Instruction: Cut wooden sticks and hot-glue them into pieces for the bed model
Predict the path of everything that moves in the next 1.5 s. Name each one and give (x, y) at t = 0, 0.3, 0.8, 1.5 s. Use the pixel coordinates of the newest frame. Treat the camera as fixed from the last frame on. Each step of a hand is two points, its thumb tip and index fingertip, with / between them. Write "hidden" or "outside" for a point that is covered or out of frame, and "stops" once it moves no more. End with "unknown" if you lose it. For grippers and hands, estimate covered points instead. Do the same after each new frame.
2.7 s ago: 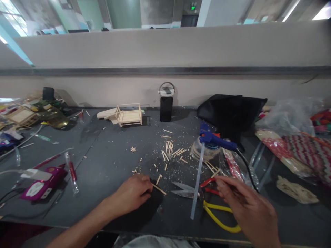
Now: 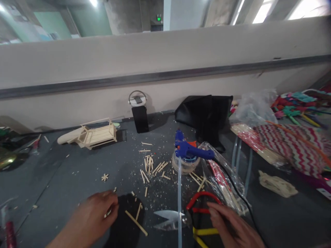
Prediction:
left hand: (115, 205)/(114, 215) (154, 175)/(159, 174) (151, 164)/(154, 163) (160, 165)/(162, 168)
right hand: (212, 213)/(208, 206) (215, 210)/(211, 205) (216, 208)/(213, 204) (245, 189)/(239, 182)

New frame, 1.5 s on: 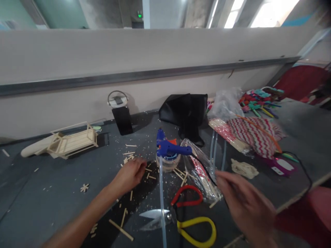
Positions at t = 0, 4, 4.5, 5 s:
scissors with red and yellow handles: (170, 216) hidden hidden outside
short wooden stick: hidden (84, 236) outside outside
left hand: (144, 167)/(146, 170) outside/(95, 232) outside outside

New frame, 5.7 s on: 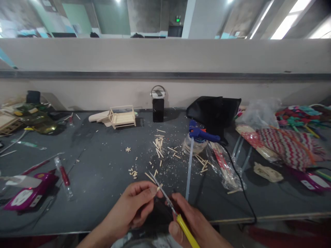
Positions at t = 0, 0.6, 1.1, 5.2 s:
short wooden stick: (159, 188) (161, 188) (156, 189) (161, 179)
left hand: (157, 186)/(161, 198) (160, 187)/(163, 199) (159, 186)/(160, 197) (156, 173)/(167, 180)

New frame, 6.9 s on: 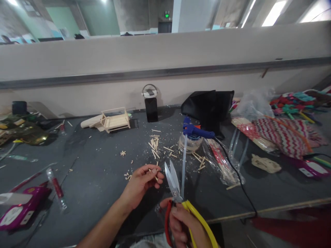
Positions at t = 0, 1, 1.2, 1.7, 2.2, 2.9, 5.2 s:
scissors with red and yellow handles: (177, 198) (176, 200) (173, 201) (171, 202) (170, 204) (169, 206) hidden
short wooden stick: (155, 176) (153, 164) (155, 167) (158, 174) (157, 177) (157, 179) (160, 189)
left hand: (158, 169)/(160, 170) (149, 163)/(153, 162) (153, 168)/(154, 165) (158, 174)/(157, 175) (158, 177)/(157, 180) (156, 179)/(154, 184) (158, 181)/(165, 182)
right hand: (172, 207)/(164, 207) (171, 208)/(163, 208) (168, 206)/(162, 208) (167, 207)/(161, 205) (162, 211)/(159, 202) (158, 210)/(155, 195) unknown

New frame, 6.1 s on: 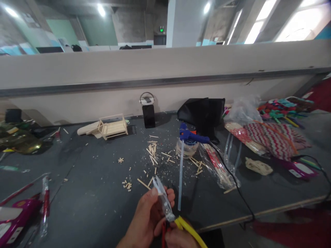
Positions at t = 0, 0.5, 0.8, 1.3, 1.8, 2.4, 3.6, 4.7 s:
scissors with red and yellow handles: (170, 216) (171, 206) (174, 207) (176, 208) (171, 213) (169, 214) (169, 213) (169, 217)
short wooden stick: (159, 194) (151, 188) (152, 181) (158, 177) (155, 178) (156, 186) (156, 187) (158, 194)
left hand: (157, 186)/(164, 187) (151, 178)/(157, 179) (157, 181)/(159, 175) (158, 181)/(162, 179) (153, 177)/(153, 180) (157, 185)/(154, 190) (156, 186)/(162, 184) (157, 193)/(163, 194)
right hand: (165, 234)/(158, 233) (164, 217)/(160, 218) (167, 219)/(161, 219) (169, 220)/(162, 219) (166, 220)/(159, 218) (161, 221)/(158, 219) (166, 222)/(158, 221) (165, 229)/(159, 232)

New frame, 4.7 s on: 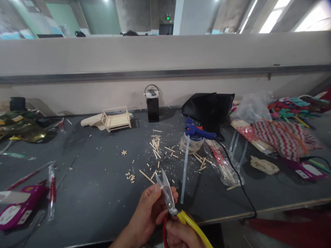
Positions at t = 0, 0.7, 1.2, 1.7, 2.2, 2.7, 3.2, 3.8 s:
scissors with red and yellow handles: (173, 210) (173, 207) (173, 205) (178, 200) (180, 200) (173, 205) stops
short wooden stick: (161, 187) (163, 190) (161, 181) (157, 184) (157, 173) (158, 172) (161, 178) (160, 180)
left hand: (161, 186)/(167, 188) (163, 189)/(168, 190) (158, 178)/(167, 181) (163, 176)/(162, 175) (157, 170)/(157, 168) (156, 172)/(155, 173) (161, 180)/(161, 183) (161, 183)/(159, 180)

